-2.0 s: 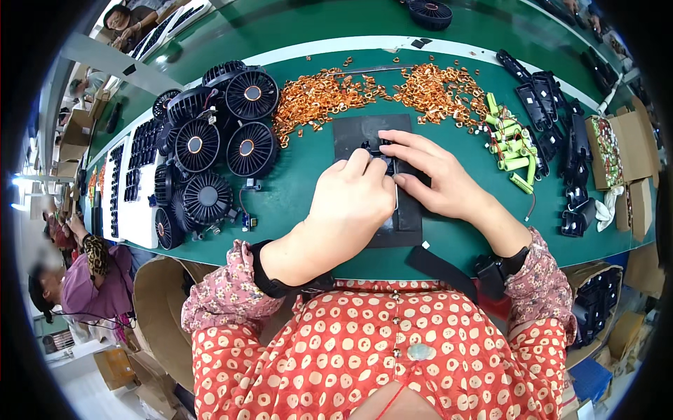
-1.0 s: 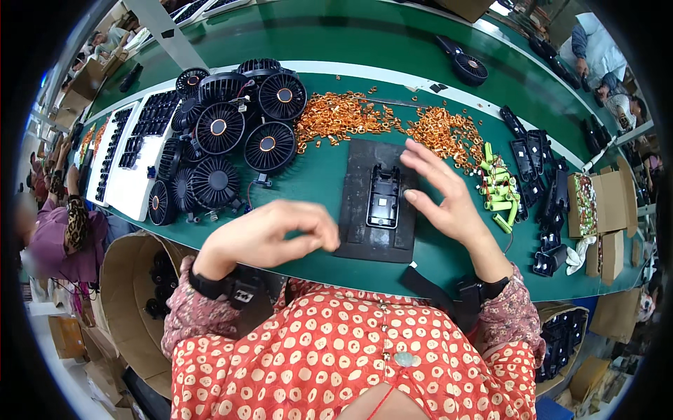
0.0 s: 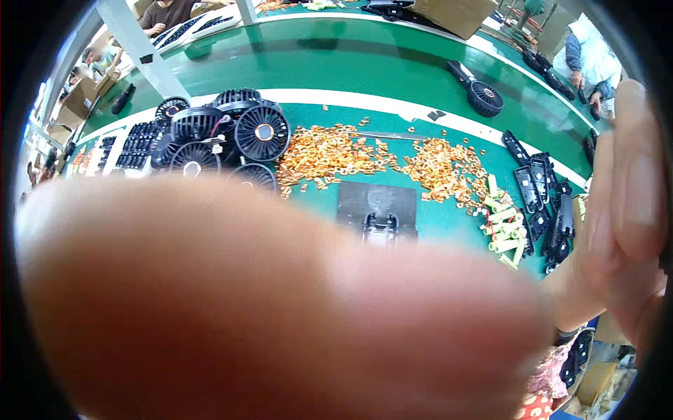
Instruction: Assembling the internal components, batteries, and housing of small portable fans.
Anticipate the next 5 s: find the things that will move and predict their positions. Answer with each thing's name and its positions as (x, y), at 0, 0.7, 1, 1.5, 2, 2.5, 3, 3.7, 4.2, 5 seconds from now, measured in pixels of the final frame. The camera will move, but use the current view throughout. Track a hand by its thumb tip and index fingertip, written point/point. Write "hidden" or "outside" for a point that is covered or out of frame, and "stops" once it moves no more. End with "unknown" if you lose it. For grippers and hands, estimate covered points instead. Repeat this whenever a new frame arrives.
black round fan head with wired circuit board: (252, 178) (252, 178) (252, 178) (252, 178) (251, 179) (254, 190) (366, 149) (389, 182) stops
left hand: (347, 218)/(239, 33) (380, 281)/(382, 220) (347, 272)/(343, 230) (261, 271)/(252, 259) (228, 210)/(244, 190) (256, 238)/(284, 228) (318, 220)/(344, 217) (375, 245)/(368, 225) (365, 258)/(390, 228) (361, 256)/(383, 222)
right hand: (622, 342)/(652, 134) (400, 282)/(402, 215) (464, 307)/(468, 247) (447, 290)/(439, 272) (440, 230)/(428, 218) (317, 158)/(324, 174) (396, 151)/(385, 145) (414, 192)/(411, 170) (407, 199)/(411, 156) (528, 227)/(528, 211)

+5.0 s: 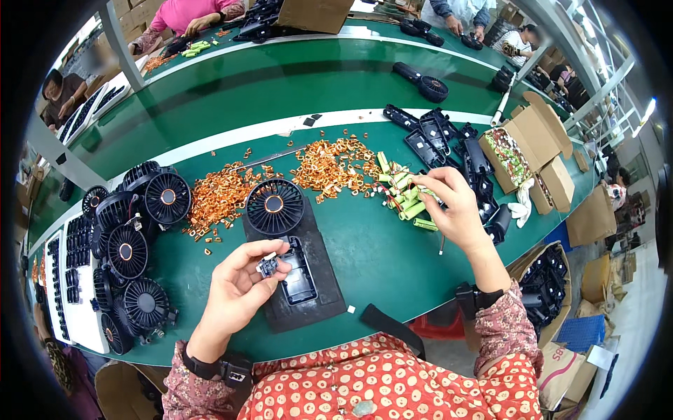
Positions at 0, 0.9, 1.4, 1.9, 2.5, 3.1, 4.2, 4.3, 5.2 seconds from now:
green cylindrical battery with wires: (427, 194) (332, 222) (332, 222) (338, 228) (334, 296) (317, 297) (316, 294) (314, 297) (332, 299)
left hand: (281, 280)/(285, 245) (284, 276)/(287, 248) (291, 281)/(287, 244) (292, 267)/(288, 235) (293, 277)/(295, 248) (295, 271)/(293, 254) (294, 272)/(297, 253) stops
right hand: (431, 191)/(424, 177) (425, 158)/(423, 160) (402, 203)/(416, 213) (369, 204)/(369, 207) (320, 255)/(315, 261) (309, 271)/(315, 267) (305, 264)/(310, 261) (307, 262)/(310, 262) (310, 263)/(315, 267)

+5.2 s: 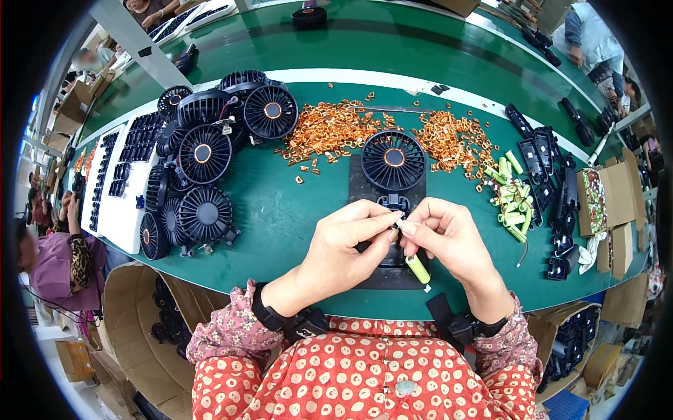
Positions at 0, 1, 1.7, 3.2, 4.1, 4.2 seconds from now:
green cylindrical battery with wires: (417, 269) hidden (435, 255) (423, 252) stops
left hand: (393, 231)/(407, 213) (399, 228)/(425, 183) (388, 231)/(393, 199) (377, 230)/(386, 214) (379, 231)/(399, 214) (379, 231)/(399, 214)
right hand: (409, 224)/(411, 231) (421, 229)/(419, 216) (427, 220)/(427, 219) (412, 214)/(417, 215) stops

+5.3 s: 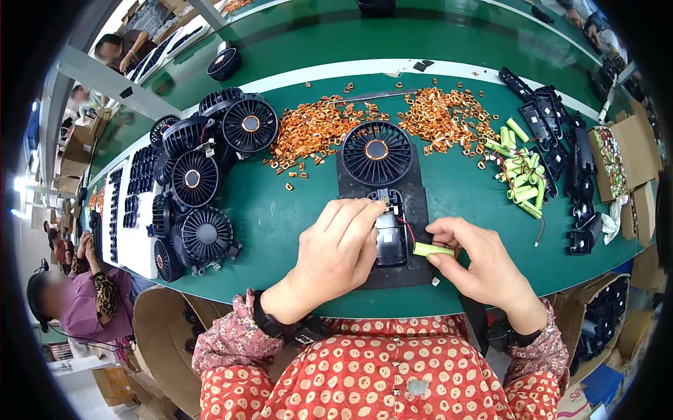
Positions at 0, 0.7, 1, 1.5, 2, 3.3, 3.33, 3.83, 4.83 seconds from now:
green cylindrical battery with wires: (433, 250) (442, 238) (438, 254) (421, 252) (411, 258) (386, 241) stops
left hand: (374, 228)/(390, 203) (382, 234)/(389, 202) (392, 239)/(392, 202) (403, 244)/(397, 210) (396, 239)/(399, 218) (387, 258)/(388, 219) (387, 258)/(389, 218) (389, 260)/(390, 221) (394, 260)/(388, 222)
right hand: (440, 254)/(439, 229) (450, 243)/(444, 226) (440, 260)/(437, 231) (442, 240)/(422, 233) (421, 269)/(419, 242) (417, 253)/(404, 234) (417, 253)/(405, 235) (414, 265)/(400, 243) (413, 256)/(400, 225)

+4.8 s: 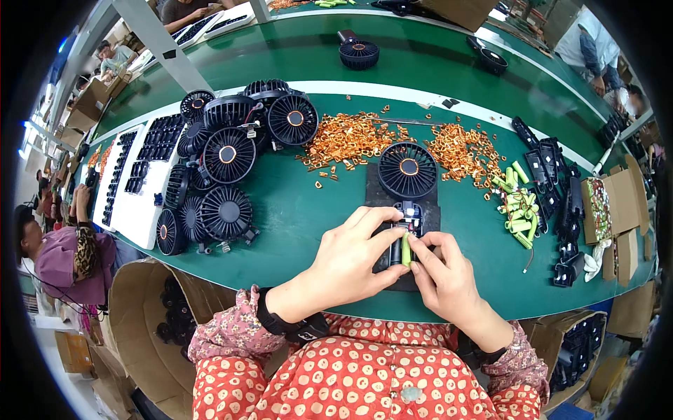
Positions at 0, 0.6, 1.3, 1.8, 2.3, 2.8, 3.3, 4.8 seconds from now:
green cylindrical battery with wires: (406, 249) (406, 250) (403, 251) (405, 249) (400, 241) (435, 233) (431, 234) (411, 244)
left hand: (407, 266)/(408, 231) (399, 267)/(411, 231) (398, 266)/(407, 232) (396, 269)/(406, 231) (399, 256)/(402, 228) (395, 251)/(401, 246) (401, 253)/(403, 250) (398, 256)/(403, 244)
right hand: (422, 266)/(418, 235) (426, 266)/(425, 238) (427, 264)/(426, 244) (425, 264)/(425, 245) (418, 262)/(419, 228) (446, 237)/(439, 228) (437, 243)/(436, 230) (415, 265)/(416, 245)

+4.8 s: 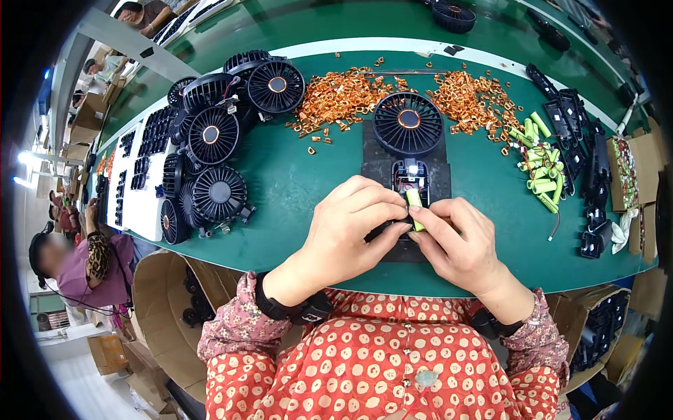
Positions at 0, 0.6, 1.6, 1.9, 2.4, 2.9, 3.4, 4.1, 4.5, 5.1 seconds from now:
small copper-colored trim piece: hidden hidden hidden hidden hidden (333, 146) (374, 183) (393, 182) stops
small copper-colored trim piece: hidden hidden hidden hidden hidden hidden hidden (464, 189) (465, 190) (433, 184)
left hand: (403, 224)/(406, 210) (402, 220)/(411, 202) (396, 226)/(412, 202) (399, 229)/(417, 203) (334, 142)/(333, 137) (336, 149)/(327, 146) (375, 186)/(374, 179) (393, 182)/(390, 176) (393, 181)/(386, 180) (392, 181)/(387, 168)
right hand: (423, 233)/(421, 210) (424, 232)/(421, 209) (432, 245)/(420, 224) (427, 247)/(418, 224) (494, 192)/(490, 176) (507, 159)/(511, 155) (499, 167)/(501, 165) (476, 190)/(478, 188) (477, 191)/(480, 189) (443, 183)/(446, 181)

